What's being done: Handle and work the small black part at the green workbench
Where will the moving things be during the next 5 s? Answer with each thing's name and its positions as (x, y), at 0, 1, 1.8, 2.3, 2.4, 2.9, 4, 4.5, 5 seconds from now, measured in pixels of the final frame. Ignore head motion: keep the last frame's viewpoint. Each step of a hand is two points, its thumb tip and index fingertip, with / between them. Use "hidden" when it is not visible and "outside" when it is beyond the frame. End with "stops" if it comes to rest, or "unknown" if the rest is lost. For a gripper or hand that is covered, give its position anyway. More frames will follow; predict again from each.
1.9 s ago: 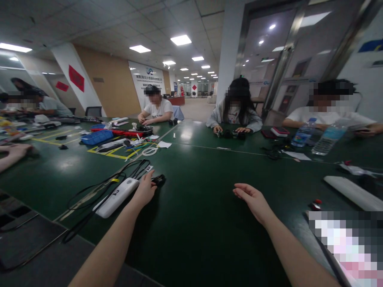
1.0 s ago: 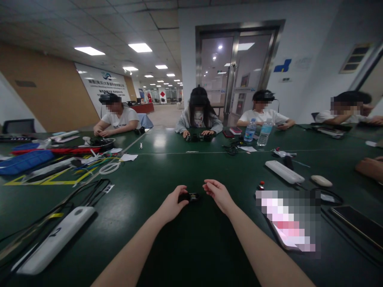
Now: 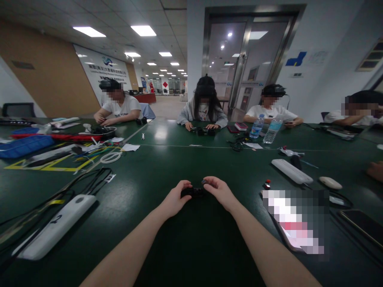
small black plastic part: (194, 192) (193, 193) (196, 192) (194, 193) (192, 192) (193, 192) (197, 190) (197, 190) (150, 189)
small silver metal piece: (200, 191) (214, 175) (214, 175) (201, 187) (199, 187) (199, 186) hidden hidden hidden
left hand: (189, 197)/(190, 184) (189, 198)/(193, 185) (192, 195)/(195, 186) (191, 200)/(197, 188) (191, 200)/(197, 188) (191, 200)/(196, 188) (199, 191)/(200, 189) (198, 190)/(200, 189) (146, 191)/(148, 189)
right hand: (204, 187)/(202, 181) (216, 175)/(213, 175) (216, 177)/(214, 175) (204, 185)/(203, 181) (201, 187)/(201, 183) (201, 186)/(200, 184) (200, 190)/(199, 185) (201, 191)/(198, 185) (207, 184)/(203, 183)

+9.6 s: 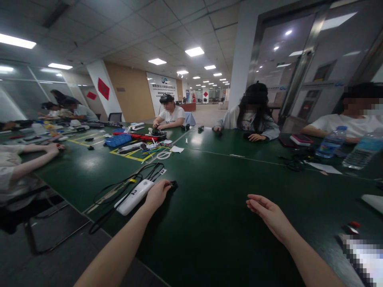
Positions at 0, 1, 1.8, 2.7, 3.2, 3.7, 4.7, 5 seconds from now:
left hand: (169, 186)/(170, 185) (171, 188)/(171, 185) (169, 189)/(173, 183) (172, 188)/(173, 186) (172, 191)/(175, 185) (175, 191)/(175, 186) (176, 193)/(175, 191) (175, 192)/(175, 190)

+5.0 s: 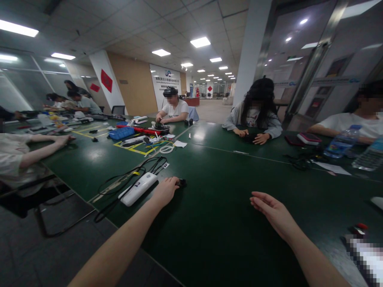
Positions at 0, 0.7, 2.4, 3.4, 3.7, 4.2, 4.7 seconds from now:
small black plastic part: (182, 183) (181, 182) (177, 179) (233, 200) (238, 207) (242, 211) (236, 208)
small silver metal piece: hidden hidden hidden (236, 200) (241, 207) (243, 211) (266, 189)
left hand: (178, 186)/(178, 184) (177, 187)/(179, 184) (174, 184)/(174, 179) (226, 195)/(230, 196) (233, 200)/(238, 203) stops

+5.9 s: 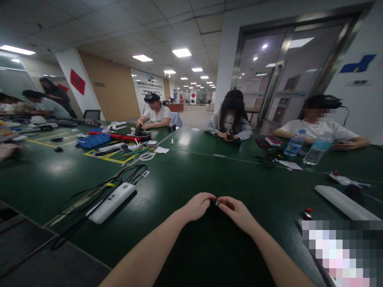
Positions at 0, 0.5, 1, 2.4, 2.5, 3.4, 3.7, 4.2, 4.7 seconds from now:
small black plastic part: (212, 205) (214, 206) (187, 192) (153, 188) stops
left hand: (210, 201)/(217, 199) (217, 210)/(222, 201) (187, 193)/(189, 191) (150, 185)/(152, 181) (151, 186)/(153, 183) (152, 190)/(156, 185) stops

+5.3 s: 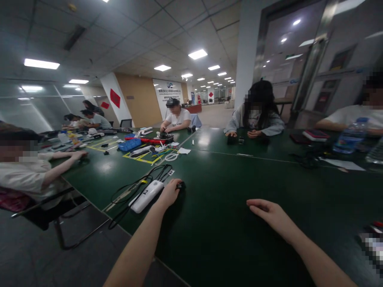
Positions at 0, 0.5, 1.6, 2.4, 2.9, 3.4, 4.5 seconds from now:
small black plastic part: (181, 186) (182, 185) (182, 185) (182, 185) (182, 185) (182, 185) (244, 207)
left hand: (177, 190)/(182, 182) (178, 189)/(181, 184) (176, 189)/(181, 184) (179, 186)/(178, 185) (179, 188)/(180, 185) (179, 189)/(182, 184) (243, 213)/(244, 204)
right hand: (253, 207)/(247, 203) (252, 208)/(247, 203) (252, 208)/(247, 203) (252, 208)/(247, 203) (252, 208)/(247, 203) (252, 208)/(247, 202) (263, 204)/(257, 197)

